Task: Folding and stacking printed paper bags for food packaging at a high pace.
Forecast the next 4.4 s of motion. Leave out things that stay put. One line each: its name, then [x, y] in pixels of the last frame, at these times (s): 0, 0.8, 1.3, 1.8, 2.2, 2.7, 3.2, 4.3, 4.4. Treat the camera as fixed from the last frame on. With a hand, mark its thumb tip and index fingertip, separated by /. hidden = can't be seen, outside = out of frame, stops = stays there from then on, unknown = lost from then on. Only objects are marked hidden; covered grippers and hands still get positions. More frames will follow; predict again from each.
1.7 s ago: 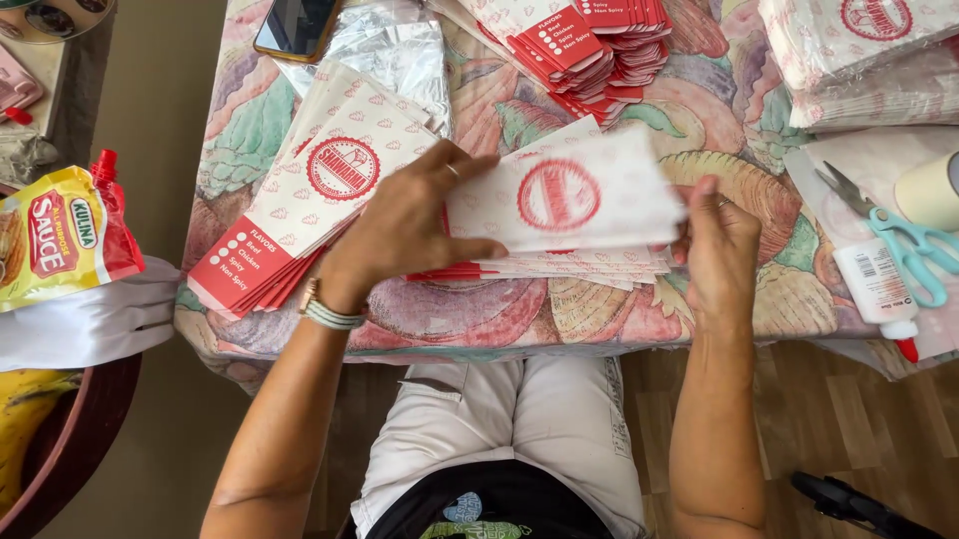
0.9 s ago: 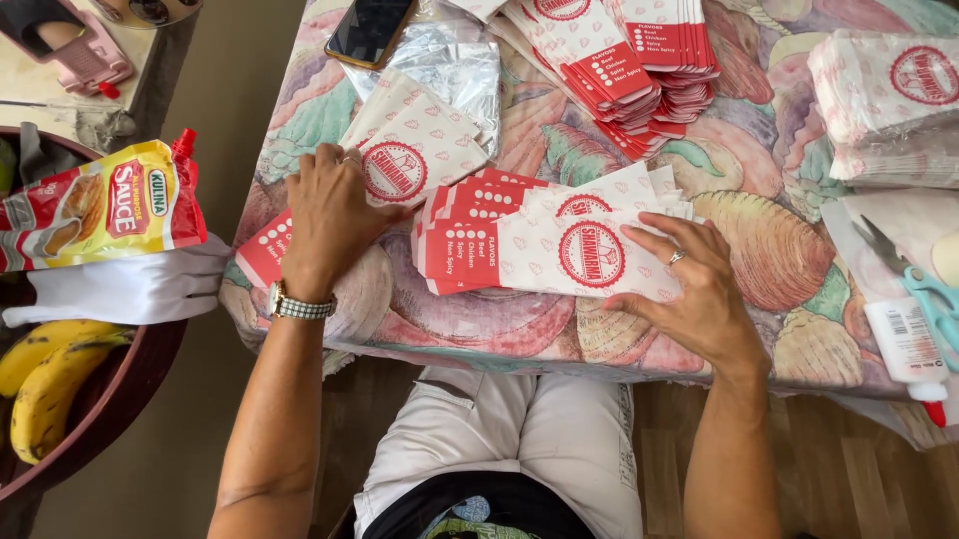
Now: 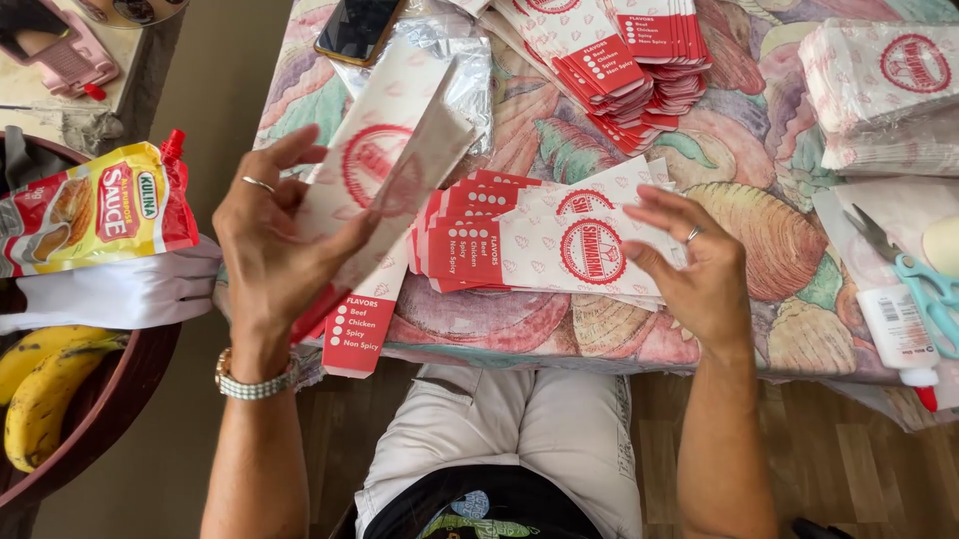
bunch of printed shawarma paper bags: [372, 183] [548, 291] [373, 249] [554, 302] [554, 303] [336, 245] [538, 297] [363, 220] [361, 226]
printed shawarma paper bag: hidden [676, 263] [591, 253] [491, 248] [491, 248] [491, 248] hidden hidden hidden
left hand: [375, 208]/[310, 133] [507, 344]/[497, 253] [331, 315]/[292, 231] [497, 373]/[499, 278] [502, 372]/[496, 273] [311, 322]/[261, 229] [489, 357]/[491, 263] [376, 297]/[308, 231] [363, 298]/[306, 235]
right hand: [623, 246]/[631, 207] [665, 243]/[679, 219] [704, 245]/[712, 241] [635, 284]/[650, 257] [623, 280]/[639, 263] [744, 240]/[760, 227] [655, 285]/[658, 249] [556, 287]/[555, 251] [555, 287]/[555, 251]

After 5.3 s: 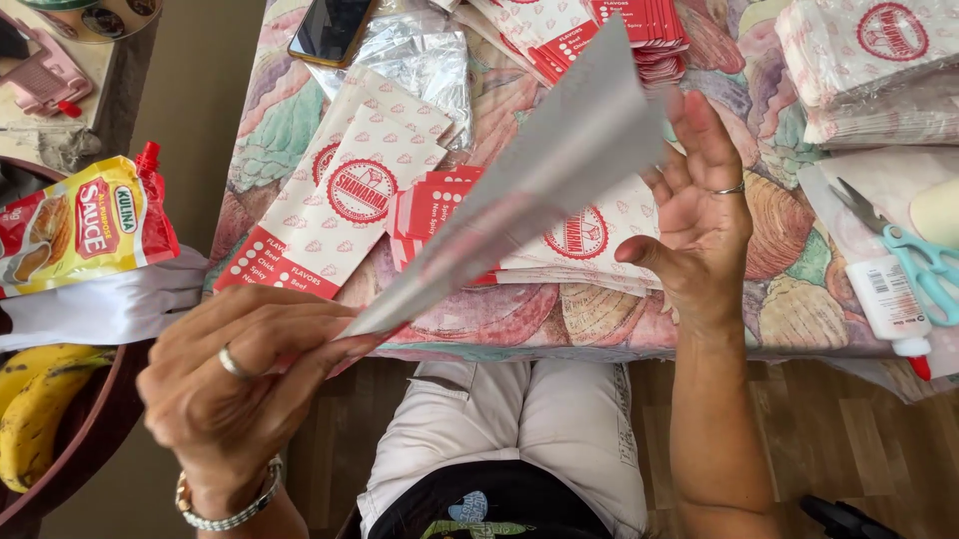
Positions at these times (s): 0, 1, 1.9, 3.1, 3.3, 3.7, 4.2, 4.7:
bunch of printed shawarma paper bags: [524, 187] [573, 219] [570, 243] [572, 223] [568, 198] [483, 191] stops
bunch of printed shawarma paper bags: [348, 210] [348, 210] [348, 210] [348, 210] [348, 210] [315, 164] [541, 217] [531, 241]
printed shawarma paper bag: hidden [871, 218] [707, 241] hidden hidden hidden hidden hidden
left hand: [360, 330]/[337, 333] [509, 194]/[501, 195] [528, 318]/[490, 218] [453, 229]/[456, 191] [386, 231]/[332, 162] [337, 243]/[262, 163] [473, 308]/[470, 188] [453, 317]/[445, 205]
right hand: [625, 253]/[700, 100] [921, 291]/[901, 269] [679, 233]/[702, 222] [677, 222]/[695, 200] [682, 228]/[688, 213] [696, 235]/[720, 211] [635, 223]/[666, 186] [668, 211]/[675, 200]

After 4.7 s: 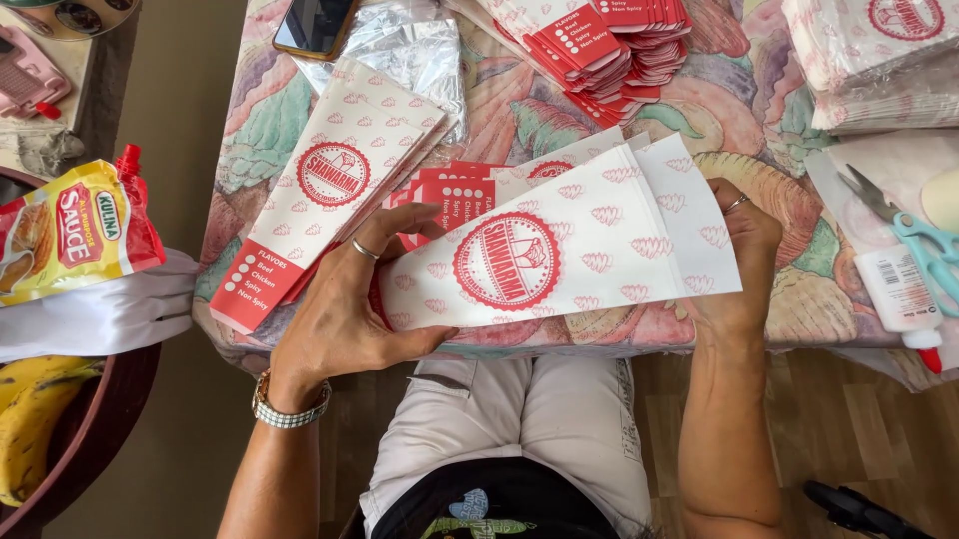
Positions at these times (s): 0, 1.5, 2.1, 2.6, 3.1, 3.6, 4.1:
bunch of printed shawarma paper bags: [524, 255] [381, 244] [496, 270] [419, 257] [454, 254] [314, 236] [509, 285]
printed shawarma paper bag: [692, 217] [616, 203] [491, 198] hidden hidden hidden hidden
printed shawarma paper bag: hidden hidden hidden hidden hidden [584, 228] [481, 207]
left hand: [447, 330]/[436, 213] [328, 327]/[272, 220] [425, 336]/[404, 235] [360, 342]/[321, 238] [361, 351]/[320, 250] [271, 327]/[177, 225] [435, 348]/[420, 242]
right hand: [670, 211]/[677, 199] [722, 203]/[737, 179] [609, 262]/[630, 208] [706, 195]/[726, 186] [718, 193]/[710, 185] [701, 203]/[710, 192] [653, 234]/[643, 219]

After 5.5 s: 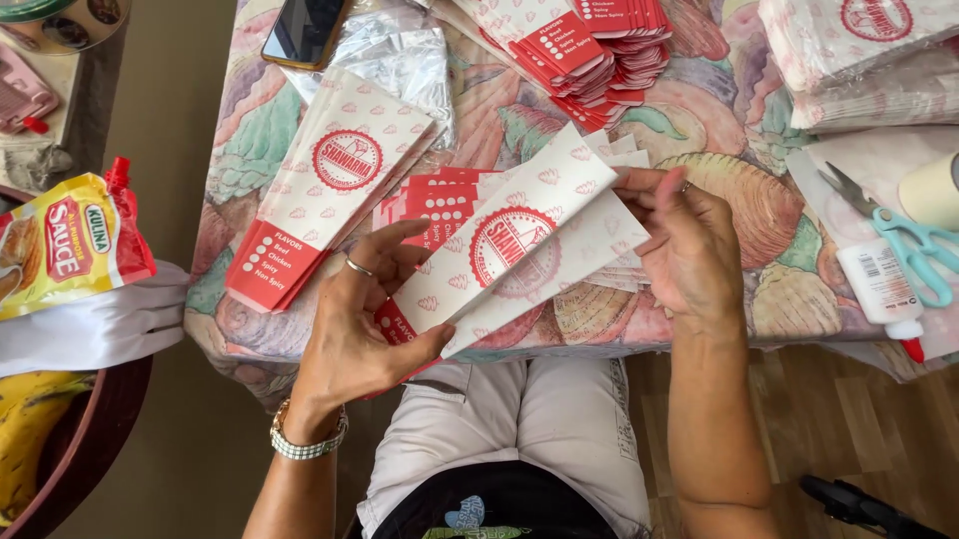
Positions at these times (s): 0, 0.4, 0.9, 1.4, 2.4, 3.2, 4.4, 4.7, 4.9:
bunch of printed shawarma paper bags: [509, 255] [527, 266] [250, 208] [499, 275] [405, 258] [250, 233] [333, 170] [332, 173] [304, 172]
printed shawarma paper bag: hidden hidden [572, 176] [507, 196] hidden hidden hidden hidden hidden
printed shawarma paper bag: hidden hidden hidden hidden hidden [565, 188] [545, 229] stops
left hand: [446, 330]/[423, 231] [458, 341]/[442, 238] [220, 315]/[104, 233] [427, 336]/[417, 241] [343, 342]/[293, 244] [218, 342]/[106, 248] [334, 261]/[266, 204] [315, 250]/[255, 200] [236, 248]/[231, 204]
right hand: [671, 174]/[616, 179] [631, 217]/[634, 195] [698, 203]/[706, 177] [599, 256]/[617, 221] [693, 201]/[699, 183] [686, 192]/[701, 175] [694, 203]/[696, 183] [685, 202]/[690, 186] [682, 203]/[682, 190]

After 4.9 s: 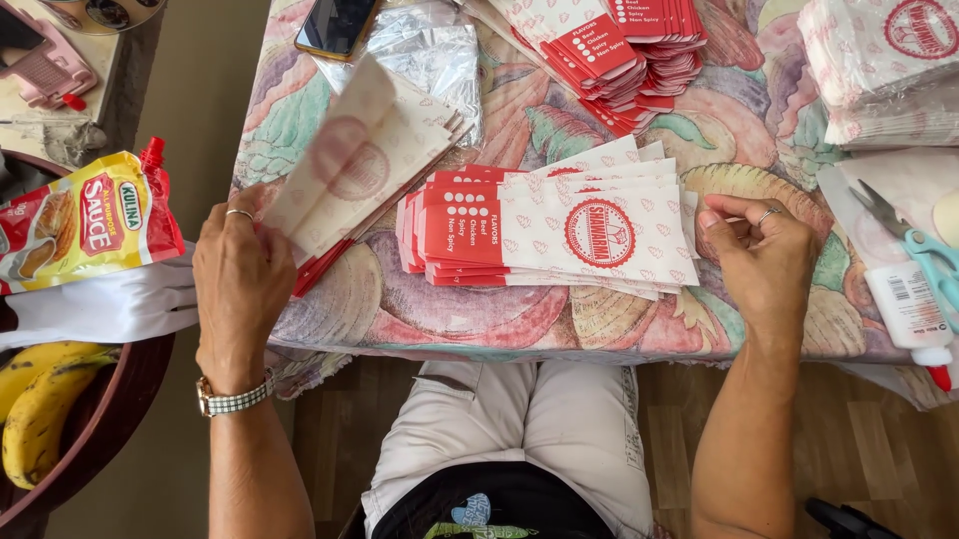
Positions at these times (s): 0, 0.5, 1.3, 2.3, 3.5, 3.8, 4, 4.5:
bunch of printed shawarma paper bags: [333, 162] [318, 138] [536, 255] [470, 244] [429, 253] [525, 277] [508, 274] [77, 179]
printed shawarma paper bag: hidden hidden hidden hidden hidden hidden [685, 242] [591, 217]
left hand: [262, 234]/[259, 190] [217, 230]/[206, 159] [435, 332]/[434, 227] [360, 306]/[384, 244] [328, 321]/[344, 251] [425, 330]/[434, 252] [393, 329]/[408, 259] [26, 329]/[6, 283]
right hand: [709, 214]/[710, 201] [710, 210]/[710, 199] [645, 225]/[655, 209] [719, 201]/[718, 197] [723, 200]/[731, 197] [630, 252]/[647, 228] [664, 239]/[667, 215] [711, 220]/[722, 209]

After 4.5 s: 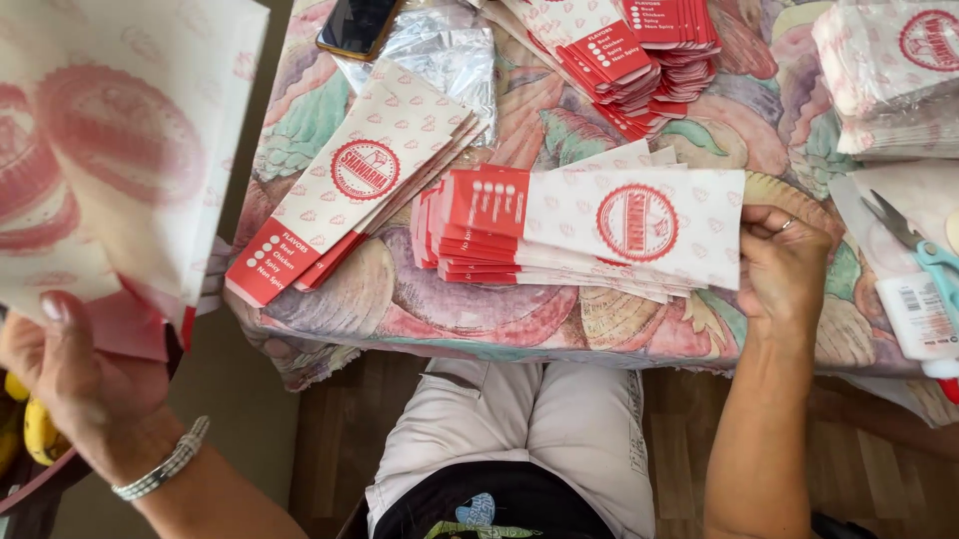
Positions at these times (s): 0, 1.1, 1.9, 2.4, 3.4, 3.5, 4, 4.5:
bunch of printed shawarma paper bags: [112, 165] [501, 107] [607, 217] [587, 249] [550, 246] [582, 252] [440, 204] [561, 145]
printed shawarma paper bag: hidden hidden hidden hidden hidden hidden [687, 176] [602, 223]
left hand: [61, 307]/[41, 263] [492, 196]/[449, 162] [499, 294]/[522, 196] [485, 319]/[494, 226] [454, 306]/[473, 241] [479, 307]/[501, 236] [360, 270]/[360, 208] [442, 192]/[475, 149]
right hand: [722, 224]/[734, 213] [560, 277]/[566, 206] [708, 234]/[729, 174] [691, 232]/[708, 202] [709, 232]/[703, 203] [676, 249]/[702, 219] [761, 215]/[787, 201] [696, 238]/[695, 224]

